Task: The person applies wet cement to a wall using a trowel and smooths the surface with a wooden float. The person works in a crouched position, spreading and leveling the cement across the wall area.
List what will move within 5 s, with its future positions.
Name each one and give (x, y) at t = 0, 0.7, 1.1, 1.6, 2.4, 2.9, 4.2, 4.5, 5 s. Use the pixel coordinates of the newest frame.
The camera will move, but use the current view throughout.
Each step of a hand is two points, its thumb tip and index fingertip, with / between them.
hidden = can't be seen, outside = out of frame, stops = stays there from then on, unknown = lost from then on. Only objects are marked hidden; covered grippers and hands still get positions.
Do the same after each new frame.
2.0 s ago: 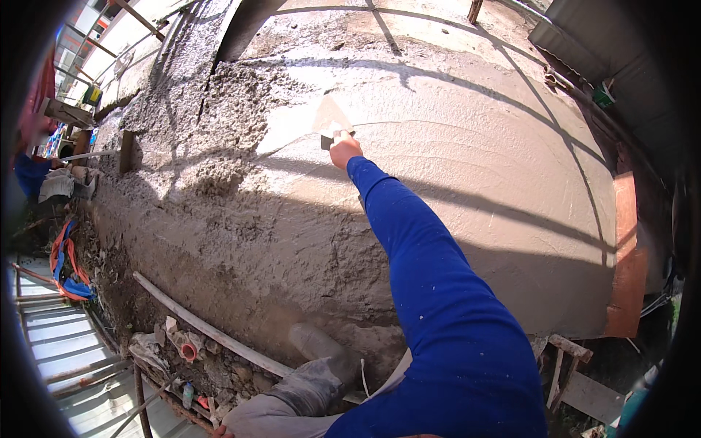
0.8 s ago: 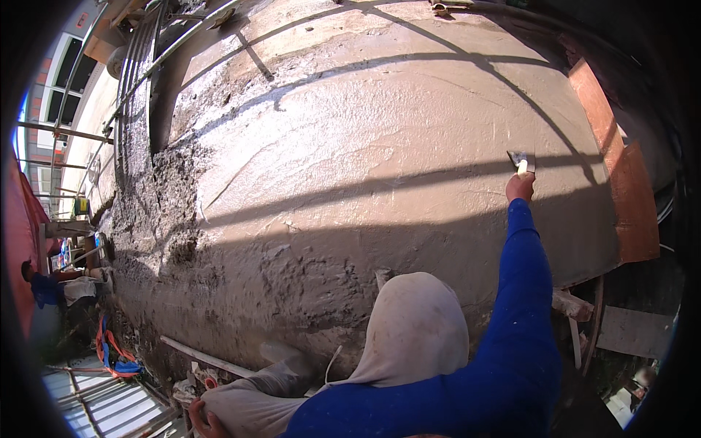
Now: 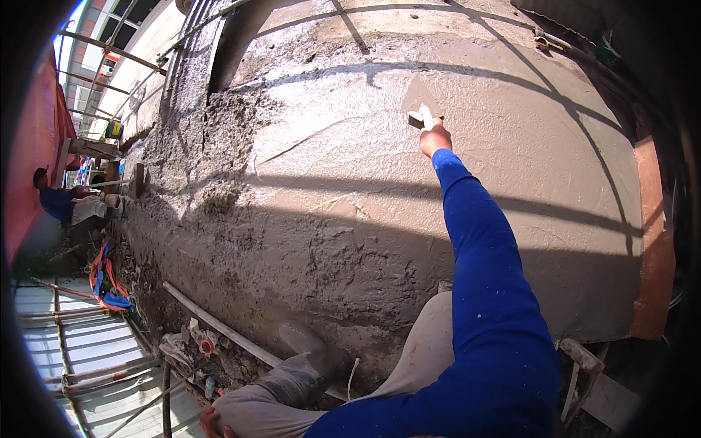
pointed steel trowel with wooden handle: (419, 104) (290, 204) (346, 229) (343, 254) (350, 240) (338, 260) (356, 285) (298, 261) (368, 286)
left hand: (227, 422)/(212, 409) (249, 430)/(235, 416) outside/(243, 425) outside/(248, 426) outside/(251, 427) outside/(256, 437) outside stops
right hand: (428, 132)/(437, 125) (348, 246)/(346, 232) (383, 236)/(391, 231) (374, 269)/(384, 263) (387, 248)/(393, 238) (369, 249)/(374, 238) (384, 264)/(381, 253) (328, 248)/(329, 239) (402, 271)/(406, 260)

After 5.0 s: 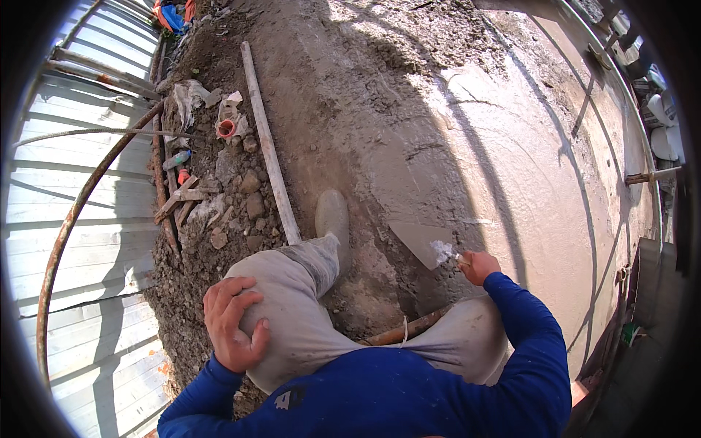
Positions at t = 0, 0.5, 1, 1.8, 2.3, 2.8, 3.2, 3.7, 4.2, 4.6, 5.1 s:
pointed steel trowel with wooden handle: (426, 243) (436, 201) (458, 232) (513, 169) (479, 127) (463, 185) (466, 294) (447, 275) (441, 344) (473, 375) (435, 362)
left hand: (263, 324)/(256, 300) (271, 290)/(272, 263) (263, 243)/(275, 225) (208, 206)/(219, 203) (166, 270)/(175, 267) (147, 261)/(157, 253) (132, 213)/(135, 205) (143, 119)/(150, 120) (202, 198)/(224, 202) (410, 379)/(375, 378) (394, 381)/(377, 374)
right hand: (460, 264)/(466, 260) (454, 233)/(458, 235) (439, 269)/(444, 274) (478, 230)/(482, 240) (457, 200)/(460, 209) (437, 293)/(449, 292) (379, 397)/(395, 387) (295, 373)/(319, 367) (245, 400)/(285, 371) (370, 418)/(417, 382) (403, 425)/(401, 420)

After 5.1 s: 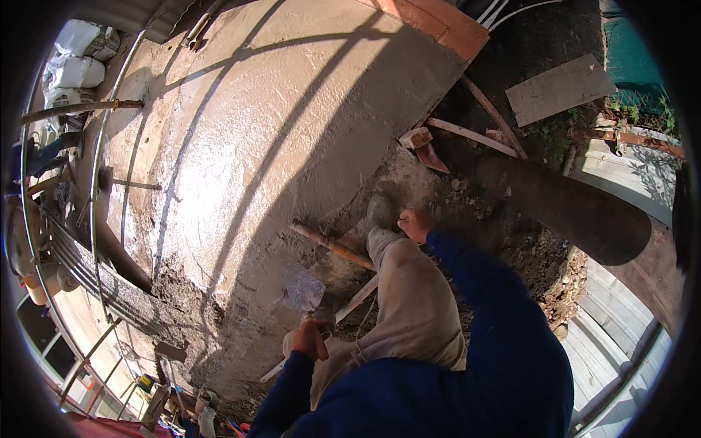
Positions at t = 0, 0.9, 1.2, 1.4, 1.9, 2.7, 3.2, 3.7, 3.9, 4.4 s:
pointed steel trowel with wooden handle: (302, 288) (250, 219) (253, 214) (224, 224) (243, 282) (203, 305) (210, 283) (205, 279) (203, 270) (258, 186)
orange rectangular float with pink handle: (430, 157) hidden hidden hidden (494, 123) (260, 245) (273, 266) (250, 228) (233, 205) (288, 169)
left hand: (311, 320)/(320, 319) (259, 256)/(257, 259) (266, 242)/(259, 246) (241, 253)/(235, 262) (263, 292)/(264, 295) (222, 308)/(221, 309) (224, 280)/(225, 280) (222, 287)/(222, 285) (219, 288)/(218, 284) (255, 227)/(256, 223)
right hand: (396, 226)/(400, 220) (422, 152)/(426, 148) (443, 150)/(443, 147) (454, 145)/(454, 143) (491, 106)/(498, 110) (277, 234)/(271, 230) (292, 254)/(288, 250) (285, 220)/(274, 212) (271, 208)/(258, 194) (307, 184)/(298, 178)

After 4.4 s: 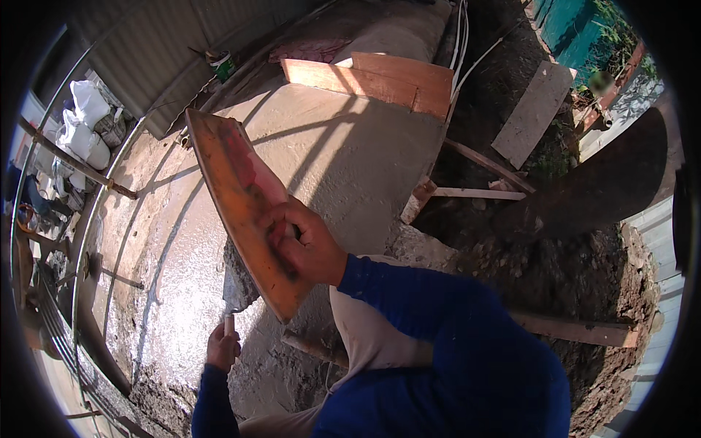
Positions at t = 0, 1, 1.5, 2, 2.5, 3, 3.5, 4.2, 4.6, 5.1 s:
pointed steel trowel with wooden handle: (238, 283) (371, 181) (282, 242) (255, 281) (264, 302) (266, 297) (262, 313) (262, 321) (262, 334) (266, 340)
orange rectangular float with pink handle: (248, 206) (371, 110) (364, 121) (359, 185) (383, 193) (357, 193) (389, 185) (391, 181) (363, 171) (289, 245)
left hand: (233, 333)/(236, 329) (336, 242)/(331, 241) (286, 281)/(285, 286) (261, 321)/(260, 324) (274, 347)/(266, 342) (273, 349)/(265, 339) (270, 353)/(265, 354) (271, 368)/(261, 362) (276, 380)/(266, 375) (281, 383)/(273, 380)
right hand: (280, 239)/(264, 224) (390, 163)/(386, 139) (364, 144)/(362, 127) (354, 193)/(352, 183) (376, 196)/(376, 189) (350, 200)/(347, 193) (383, 187)/(382, 180) (386, 181)/(391, 173) (361, 170)/(366, 162) (284, 252)/(276, 242)

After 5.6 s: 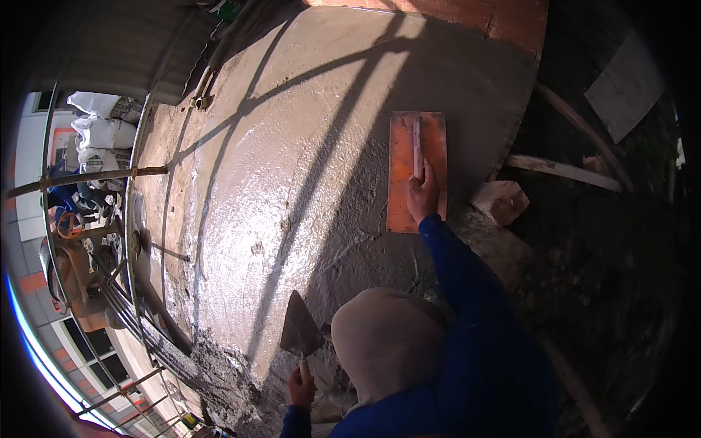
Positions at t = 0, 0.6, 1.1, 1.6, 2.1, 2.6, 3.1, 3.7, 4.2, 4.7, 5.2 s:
pointed steel trowel with wooden handle: (300, 328) (299, 325) (293, 331) (298, 332) (290, 318) (296, 354) (311, 382) (310, 369) (286, 351) (284, 356) (290, 363)
orange rectangular float with pink handle: (417, 171) (338, 230) (355, 165) (439, 65) (492, 100) (433, 94) (329, 134) (326, 286) (425, 171) (431, 169) (351, 234)
left hand: (310, 376)/(305, 368) (311, 374)/(306, 366) (311, 378)/(303, 368) (317, 379)/(308, 370) (305, 370)/(296, 359) (318, 398)/(312, 391) (338, 418)/(334, 414) (333, 411)/(327, 403) (309, 394)/(302, 385) (307, 397)/(301, 389) (311, 405)/(306, 397)
right hand: (415, 180)/(422, 161) (330, 238)/(324, 223) (348, 170)/(347, 152) (433, 56)/(446, 42) (490, 87)/(504, 83) (430, 84)/(432, 76) (319, 126)/(323, 121) (323, 293)/(311, 286) (424, 176)/(427, 159) (436, 193)/(442, 185) (368, 256)/(370, 246)

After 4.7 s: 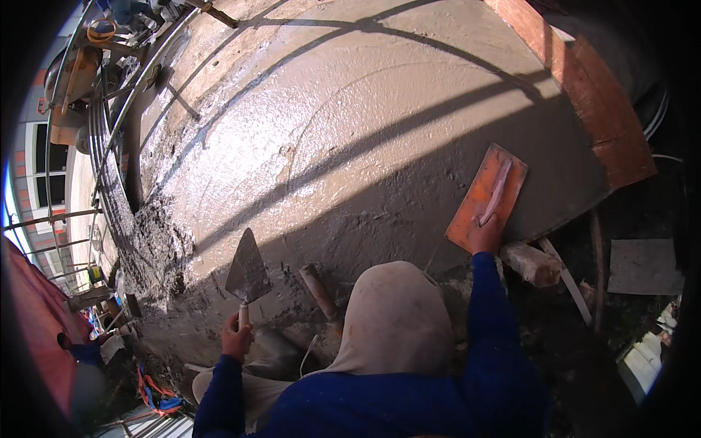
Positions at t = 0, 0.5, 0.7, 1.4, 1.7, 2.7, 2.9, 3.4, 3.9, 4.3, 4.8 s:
pointed steel trowel with wooden handle: (248, 272) (249, 282) (249, 288) (254, 274) (247, 267) (360, 235) (373, 233) (360, 235) (361, 239) (365, 240) (358, 233)
orange rectangular float with pink handle: (487, 198) (389, 199) (338, 225) (397, 202) (412, 172) (459, 208) (467, 215) (472, 223) (467, 227) (465, 227) (460, 231)
left hand: (248, 326)/(244, 314) (248, 337)/(245, 325) (249, 342)/(245, 330) (252, 332)/(247, 318) (246, 326)/(241, 311) (331, 290)/(332, 267) (338, 274)/(340, 258) (328, 280)/(330, 261) (330, 281)/(332, 262) (329, 283)/(333, 264) (314, 276)/(328, 254)
right hand: (478, 218)/(486, 216) (391, 227)/(398, 220) (351, 245)/(350, 235) (408, 224)/(409, 216) (426, 201)/(430, 193) (467, 232)/(473, 221) (472, 241)/(480, 229) (477, 250)/(485, 241) (470, 248)/(478, 239) (468, 250)/(475, 241) (464, 253)/(470, 246)

